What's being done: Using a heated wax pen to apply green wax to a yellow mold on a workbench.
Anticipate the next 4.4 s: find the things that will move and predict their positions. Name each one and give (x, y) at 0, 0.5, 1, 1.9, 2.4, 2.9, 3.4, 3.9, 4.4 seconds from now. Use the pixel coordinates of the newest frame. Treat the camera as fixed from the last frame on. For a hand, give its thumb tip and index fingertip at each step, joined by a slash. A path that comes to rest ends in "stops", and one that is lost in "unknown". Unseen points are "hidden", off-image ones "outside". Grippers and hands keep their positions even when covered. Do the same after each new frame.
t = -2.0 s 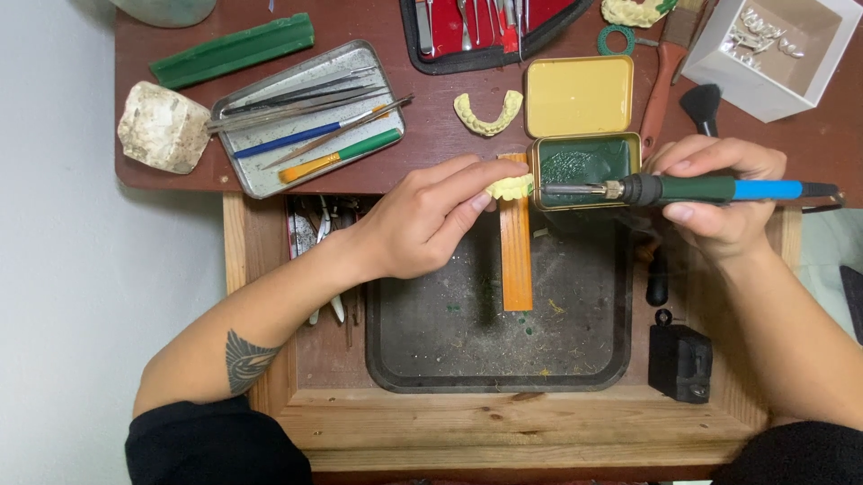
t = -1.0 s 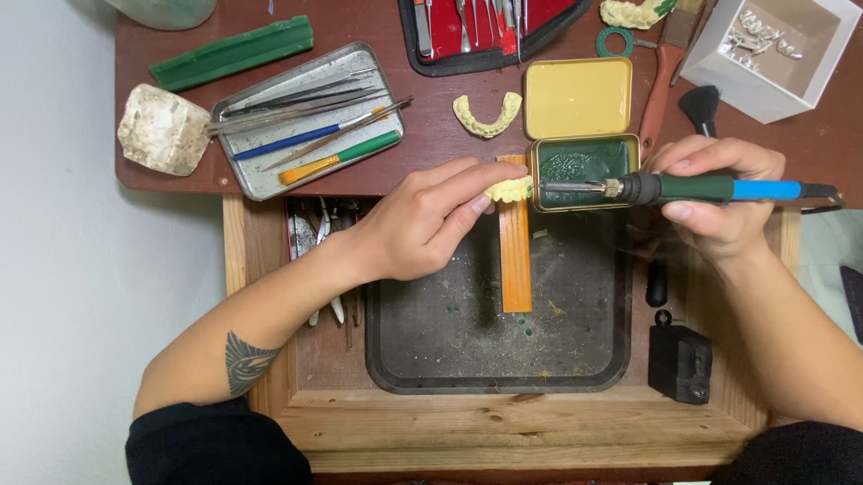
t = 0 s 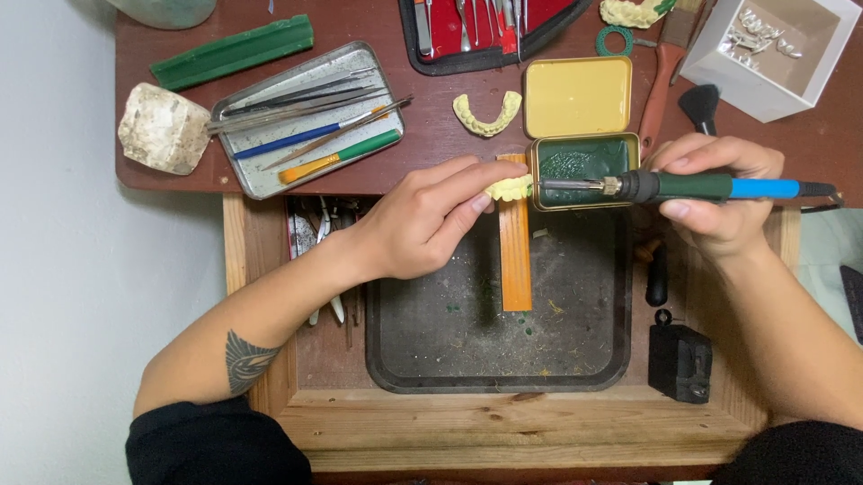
yellow dental mold with green wax spot: (510, 189) (509, 189) (509, 190) (517, 228) (523, 238) (519, 226) (512, 219) (515, 199) (492, 211)
green and blue heated wax pen: (686, 187) (686, 188) (686, 188) (716, 160) (717, 159) (716, 159) (716, 157) (716, 158) (717, 166)
left hand: (481, 199)/(518, 170) (481, 199)/(518, 170) (481, 200)/(518, 171) (474, 227)/(520, 211) (475, 233)/(520, 224) (472, 232)/(503, 218) (472, 226)/(506, 202) (489, 231)/(492, 157) (493, 253)/(482, 136)
right hand: (667, 206)/(677, 171) (666, 207)/(676, 171) (666, 208)/(676, 172) (722, 175)/(723, 145) (724, 174)/(723, 144) (723, 174)/(724, 144) (722, 172)/(722, 141) (718, 175)/(723, 145) (714, 180)/(714, 151)

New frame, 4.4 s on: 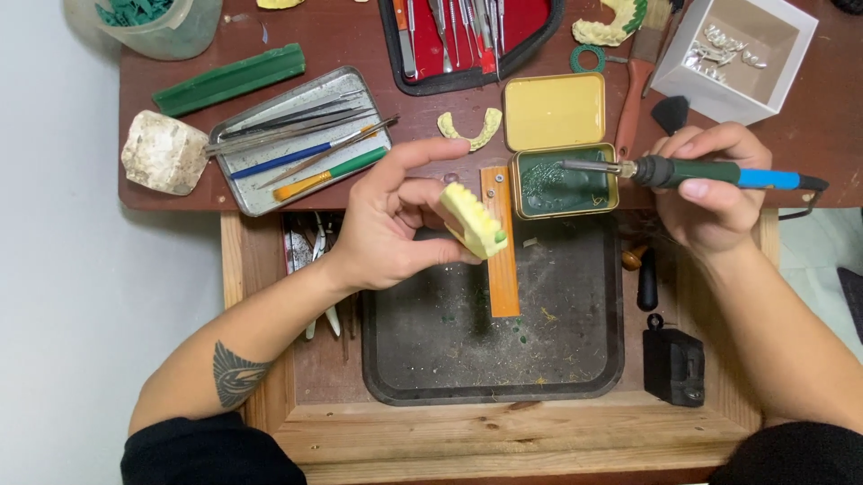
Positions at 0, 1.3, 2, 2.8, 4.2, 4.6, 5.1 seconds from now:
yellow dental mold with green wax spot: (473, 221) (489, 204) (490, 207) stops
green and blue heated wax pen: (688, 172) (680, 175) (682, 178) (683, 176) (665, 195) (689, 175) (686, 174)
left hand: (477, 261)/(461, 151) (491, 236)/(483, 175) (492, 238)/(482, 177) (491, 240)/(487, 180) (490, 235)/(498, 171) stops
right hand: (685, 185)/(684, 158) (658, 176)/(668, 162) (661, 178)/(674, 163) (662, 177)/(674, 162) (653, 213)/(651, 179) (677, 184)/(679, 159) (666, 176)/(676, 161)

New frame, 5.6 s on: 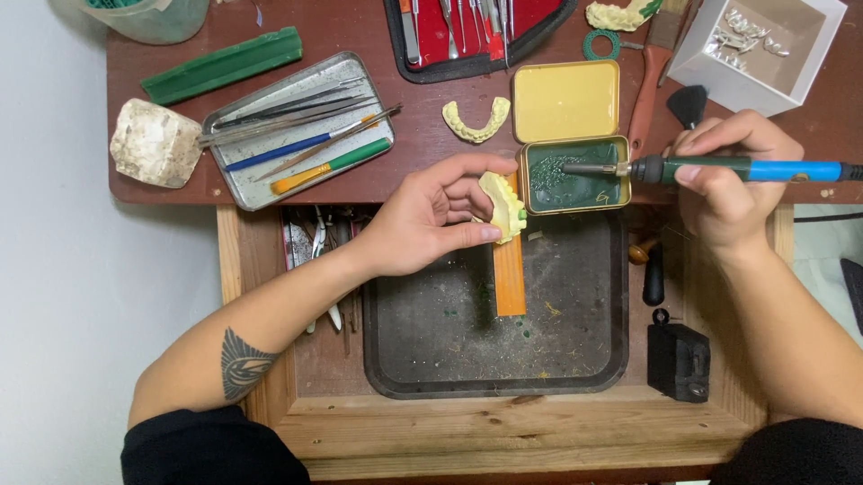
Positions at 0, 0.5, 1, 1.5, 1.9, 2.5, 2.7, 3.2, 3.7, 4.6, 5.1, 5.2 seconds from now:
green and blue heated wax pen: (704, 170) (711, 168) (708, 169) (718, 167) (691, 191) (681, 194) stops
right hand: (682, 170)/(696, 156) (695, 167)/(704, 152) (688, 167)/(699, 154) (706, 164)/(710, 150) (678, 209)/(678, 172) (668, 215)/(667, 179) stops

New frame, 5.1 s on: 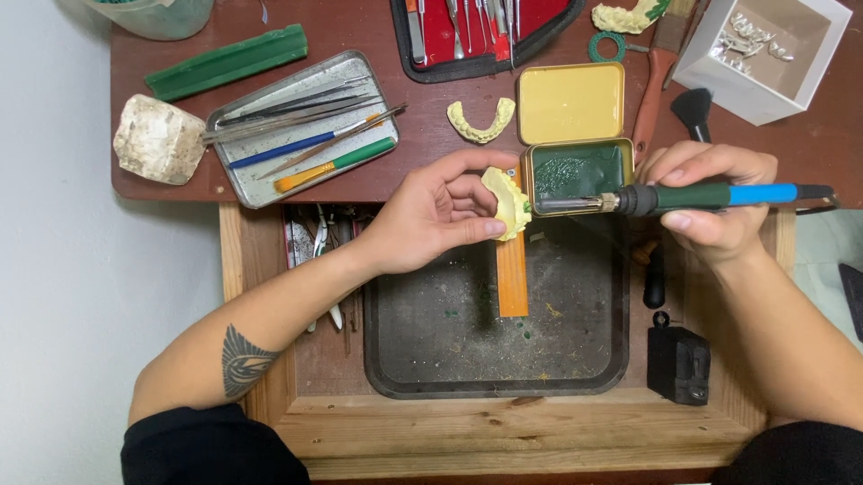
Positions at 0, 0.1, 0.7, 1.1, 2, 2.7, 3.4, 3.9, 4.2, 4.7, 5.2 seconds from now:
green and blue heated wax pen: (684, 198) (683, 197) (684, 198) (685, 197) (683, 198) (712, 187) (709, 176) stops
left hand: (501, 232)/(515, 164) (501, 232)/(515, 164) (501, 232)/(515, 164) (501, 232)/(514, 164) (501, 232)/(514, 164) (502, 236)/(517, 169) (500, 231)/(501, 174) stops
right hand: (666, 220)/(670, 182) (666, 219)/(670, 181) (668, 218)/(672, 181) (668, 217)/(670, 180) (668, 218)/(672, 181) (702, 204)/(701, 172) (692, 177)/(705, 161) stops

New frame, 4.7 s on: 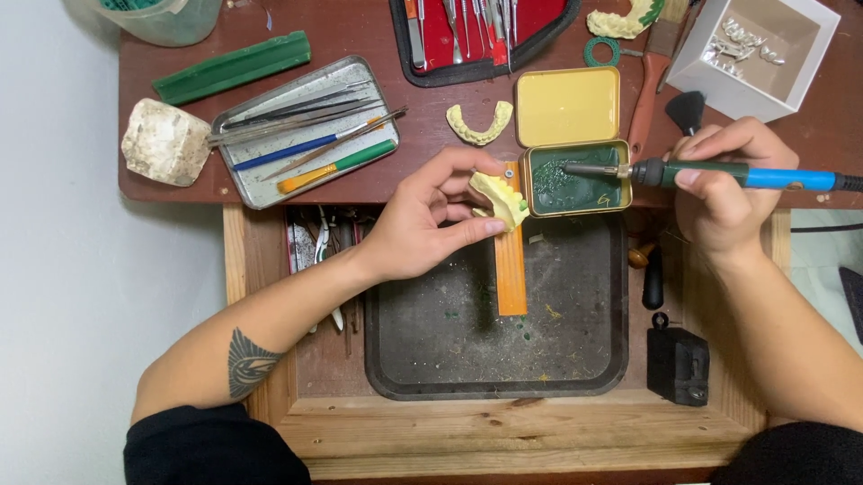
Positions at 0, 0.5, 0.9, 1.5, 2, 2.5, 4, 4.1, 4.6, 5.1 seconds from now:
yellow dental mold with green wax spot: (500, 199) (501, 199) (501, 198) (498, 207) (496, 217) stops
green and blue heated wax pen: (703, 175) (704, 174) (702, 175) (711, 185) (686, 198) (680, 204) stops
left hand: (499, 230)/(500, 172) (499, 230)/(500, 172) (500, 230)/(498, 172) (502, 238)/(495, 187) (502, 242)/(495, 204) stops
right hand: (684, 176)/(699, 161) (687, 176)/(700, 161) (684, 173)/(697, 160) (699, 186)/(702, 165) (673, 218)/(674, 181) (664, 226)/(664, 190) stops

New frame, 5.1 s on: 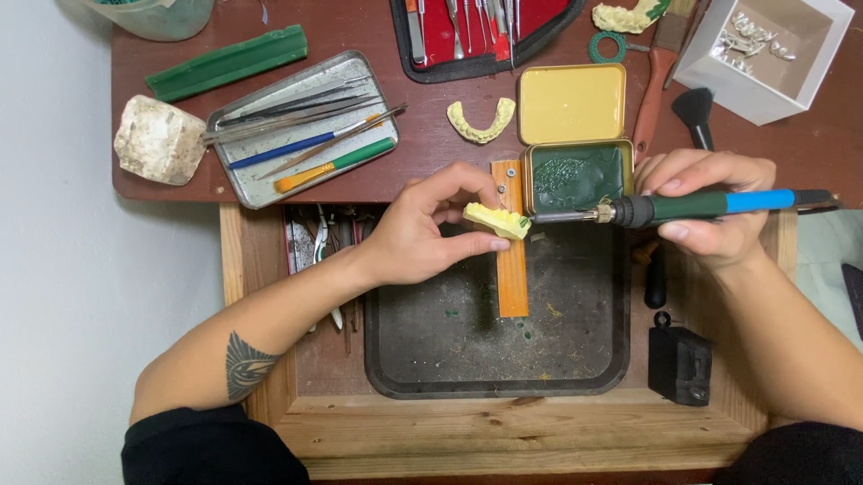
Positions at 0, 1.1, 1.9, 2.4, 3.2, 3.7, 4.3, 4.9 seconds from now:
yellow dental mold with green wax spot: (496, 221) (497, 221) (497, 222) (498, 222) (507, 231) (510, 230) (498, 190) (500, 186)
green and blue heated wax pen: (681, 207) (681, 207) (681, 209) (685, 205) (726, 173) (722, 172) (716, 175) (710, 177)
left hand: (503, 246)/(496, 210) (503, 245)/(496, 208) (503, 246)/(496, 210) (503, 246)/(496, 210) (499, 257)/(514, 196) (501, 259)/(516, 190) (501, 233)/(498, 154) (502, 227)/(498, 138)
right hand: (664, 231)/(666, 191) (664, 231)/(667, 193) (665, 232)/(670, 195) (671, 228)/(672, 188) (719, 184)/(713, 155) (714, 184)/(712, 156) (701, 177)/(710, 160) (690, 177)/(705, 161)

